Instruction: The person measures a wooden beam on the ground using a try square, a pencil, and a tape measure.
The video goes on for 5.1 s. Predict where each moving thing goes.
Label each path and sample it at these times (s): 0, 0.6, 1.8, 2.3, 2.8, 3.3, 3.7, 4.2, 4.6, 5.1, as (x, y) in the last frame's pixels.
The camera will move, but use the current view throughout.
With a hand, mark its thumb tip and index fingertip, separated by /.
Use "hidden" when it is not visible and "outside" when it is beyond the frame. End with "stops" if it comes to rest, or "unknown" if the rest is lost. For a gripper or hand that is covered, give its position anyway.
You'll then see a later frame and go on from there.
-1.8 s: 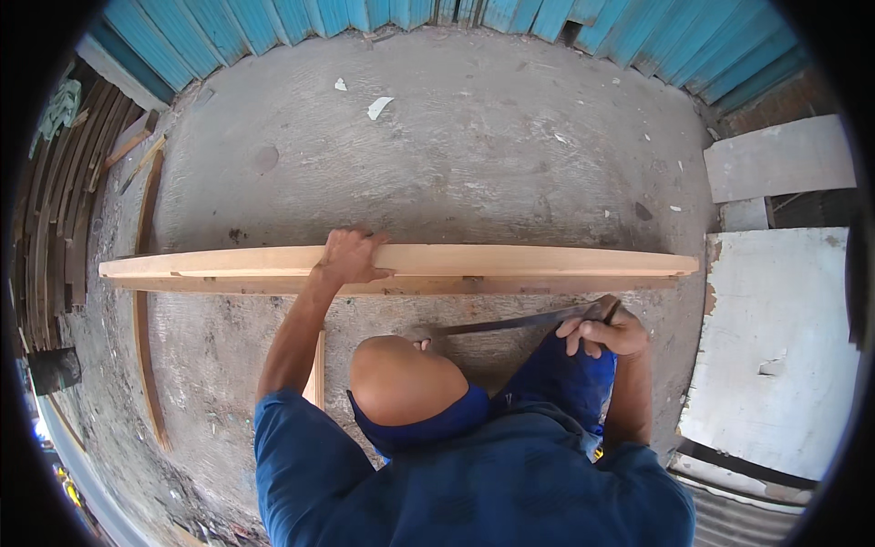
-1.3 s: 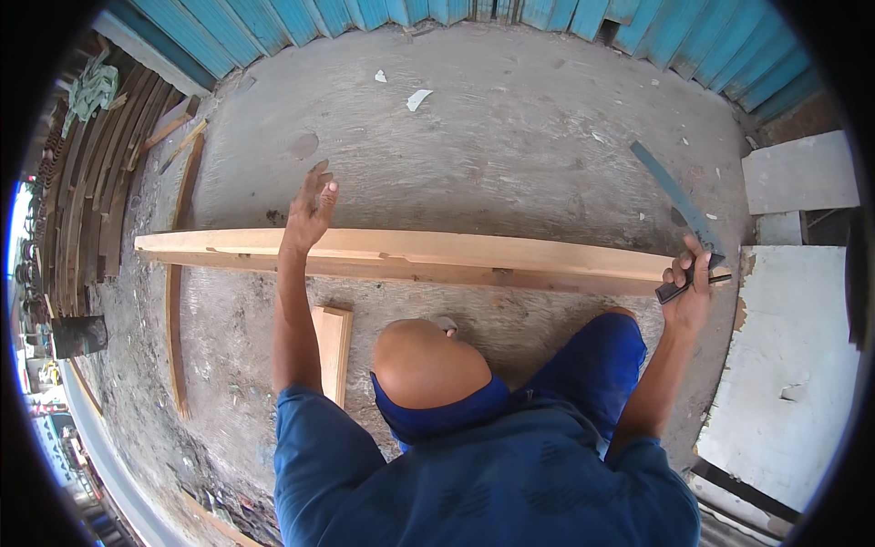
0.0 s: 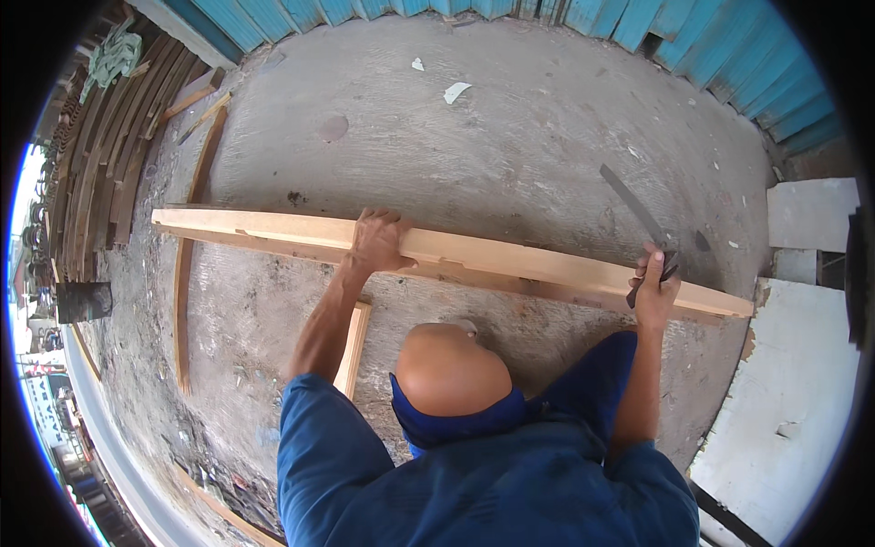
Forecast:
light planed wooden beam: (437, 249) (487, 264) (487, 282) (489, 288) (491, 286) (510, 241) (508, 240) stops
metal try square: (648, 223) (613, 240) (565, 265) (560, 305) (592, 285) (606, 245) (514, 257) (507, 229) stops
black pencil: (669, 272) (639, 300) (605, 315) (610, 349) (630, 340) (630, 292) (543, 311) (525, 286) (531, 283) (534, 283)
left hand: (410, 264)/(406, 229) (473, 284)/(472, 251) (461, 301)/(468, 284) (463, 302)/(484, 274) (462, 311)/(491, 261) (487, 270)/(508, 220) (488, 276)/(482, 219) (484, 285)/(510, 256) (486, 287)/(514, 260) unknown
right hand: (658, 250)/(645, 246) (629, 276)/(612, 275) (586, 301)/(579, 302) (594, 341)/(584, 345) (616, 330)/(606, 332) (619, 277)/(609, 281) (528, 290)/(527, 301) (507, 267)/(513, 278) stops

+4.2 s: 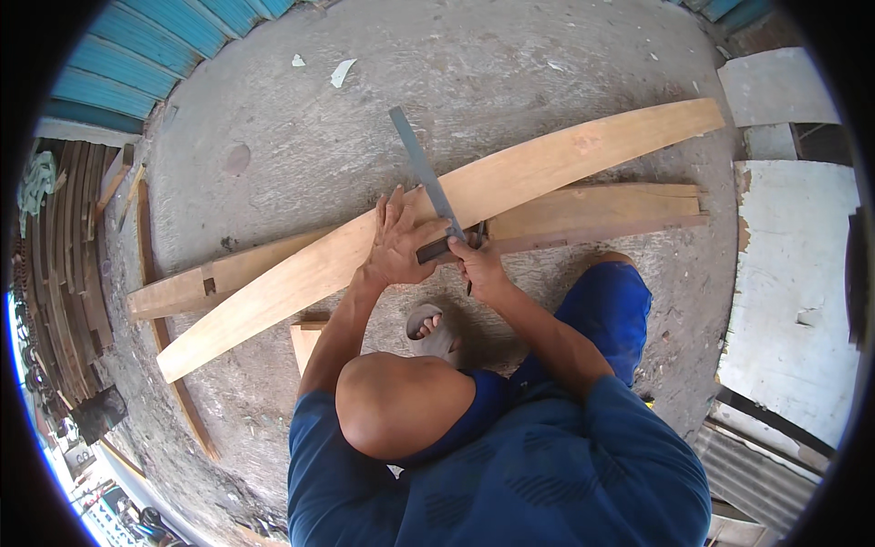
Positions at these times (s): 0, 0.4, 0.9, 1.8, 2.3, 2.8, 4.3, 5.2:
black pencil: (477, 249) (482, 244) (485, 243) (510, 232) (508, 243) (502, 247) (508, 228) (511, 229)
right hand: (450, 236)/(461, 245) (455, 232)/(461, 242) (457, 232)/(464, 241) (492, 222)/(488, 224) (499, 245)/(496, 234) (490, 245)/(488, 238) (486, 228)/(489, 221) (484, 230)/(487, 226)

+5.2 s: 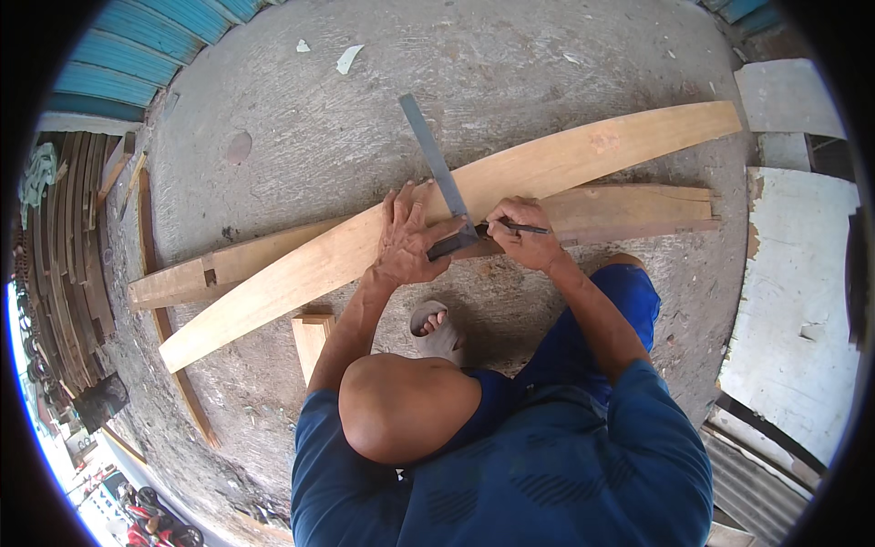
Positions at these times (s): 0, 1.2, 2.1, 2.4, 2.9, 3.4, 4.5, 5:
light planed wooden beam: (437, 204) (437, 204) (437, 204) (437, 204) (437, 204) (451, 199) (440, 167) (430, 178)
metal try square: (448, 186) (452, 184) (453, 182) (453, 183) (454, 185) (539, 185) (500, 158) (424, 155)
black pencil: (520, 227) (530, 220) (524, 226) (522, 228) (489, 237) (597, 226) (559, 206) (480, 193)
left hand: (443, 259)/(463, 223) (449, 258)/(467, 221) (452, 256)/(470, 219) (452, 256)/(469, 220) (454, 256)/(469, 216) (440, 245)/(448, 182) (413, 196)/(403, 155) (427, 215)/(421, 163)
right hand: (492, 227)/(495, 223) (501, 216)/(500, 219) (494, 224)/(499, 221) (493, 223)/(497, 222) (482, 237)/(485, 237) (576, 217)/(567, 224) (525, 204)/(515, 205) (444, 200)/(449, 209)

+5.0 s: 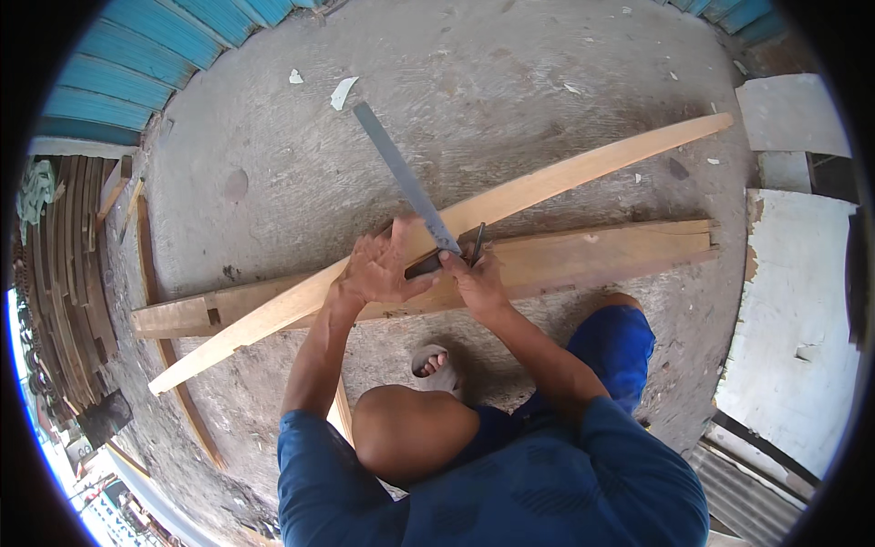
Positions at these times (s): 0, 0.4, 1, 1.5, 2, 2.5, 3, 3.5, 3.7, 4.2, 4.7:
light planed wooden beam: (427, 235) (432, 238) (440, 242) (435, 241) (431, 223) (430, 217) (431, 213) (439, 221) (439, 224) (451, 221) (455, 221)
metal try square: (421, 205) (431, 207) (469, 213) (536, 198) (604, 209) (551, 254) (425, 226) (435, 265) (436, 264) (452, 258) (460, 261)
black pencil: (477, 243) (478, 252) (524, 259) (574, 247) (644, 257) (564, 271) (523, 211) (511, 190) (518, 200) (529, 213) (529, 215)
left hand: (425, 269)/(418, 217) (426, 281)/(444, 256) (452, 313)/(438, 247) (437, 270)/(429, 230) (415, 244)/(414, 210) (439, 273)/(434, 212) (354, 209)/(378, 206) (397, 249)/(404, 221) (404, 277)/(415, 245) (421, 278)/(432, 247) (422, 275)/(438, 247)
right hand: (441, 252)/(446, 260) (446, 264)/(447, 266) (486, 270)/(491, 273) (544, 248)/(541, 246) (622, 302)/(595, 274) (528, 293)/(533, 264) (514, 223)/(516, 215) (504, 211)/(508, 174) (504, 220)/(511, 182) (510, 230)/(516, 192) (510, 231)/(516, 194)

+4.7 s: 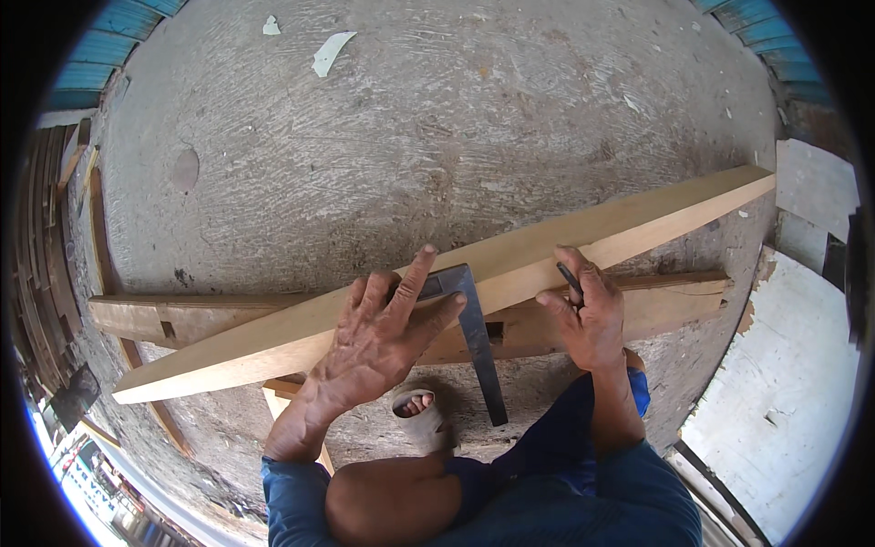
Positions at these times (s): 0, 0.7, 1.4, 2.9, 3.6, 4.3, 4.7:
light planed wooden beam: (476, 276) (476, 277) (481, 276) (478, 274) (479, 276) (455, 274) (453, 270)
metal try square: (473, 325) (474, 326) (474, 323) (472, 320) (473, 320) (518, 289) (703, 320)
black pencil: (570, 282) (571, 281) (568, 277) (605, 314) (542, 361) (546, 325) (676, 333)
left hand: (421, 335)/(447, 305) (425, 335)/(448, 306) (423, 335)/(451, 303) (419, 335)/(450, 301) (419, 329)/(451, 297) (421, 300)/(449, 247) (420, 299)/(429, 225)
right hand: (542, 296)/(560, 249) (541, 296)/(561, 249) (539, 293)/(561, 246) (569, 308)/(575, 273) (519, 345)/(515, 331) (515, 312)/(499, 311) (664, 323)/(656, 307)

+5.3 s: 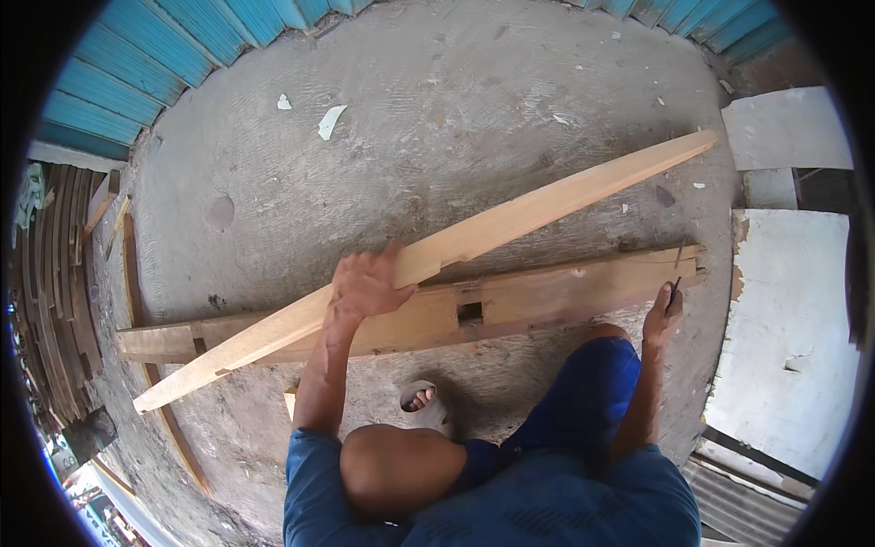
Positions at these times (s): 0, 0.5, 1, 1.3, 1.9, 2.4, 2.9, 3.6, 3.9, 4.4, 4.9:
light planed wooden beam: (431, 254) (390, 284) (339, 305) (347, 285) (344, 280) (441, 299) (497, 279) (519, 259) (527, 268) (642, 356) (642, 356)
metal try square: (680, 260) (636, 331) hidden hidden hidden (652, 351) stops
black pencil: (673, 294) (630, 344) (638, 209) (606, 177) (549, 236) (525, 275) (658, 365) (635, 414) (627, 428) (697, 400) hidden
yellow and black tape measure: hidden hidden hidden hidden hidden hidden hidden (618, 450) (636, 426) (713, 367) (653, 374)
left hand: (409, 290)/(392, 246) (390, 308)/(377, 267) (419, 293)/(419, 254) (422, 287)/(424, 248) (335, 310)/(342, 274) (339, 329)/(328, 287) (404, 307)/(390, 275) (387, 303)/(365, 266) (406, 309)/(388, 263) (458, 456)/(492, 452) (634, 395)/(614, 366)
right hand: (667, 284)/(664, 287) (626, 350)/(630, 356) (634, 234)/(647, 197) (611, 205)/(612, 170) (552, 260)/(556, 223) (519, 304)/(531, 264) (657, 371)/(650, 373) (607, 443)/(618, 453) (635, 423)/(630, 426) (729, 375)/(707, 349) (641, 407)/(662, 349)

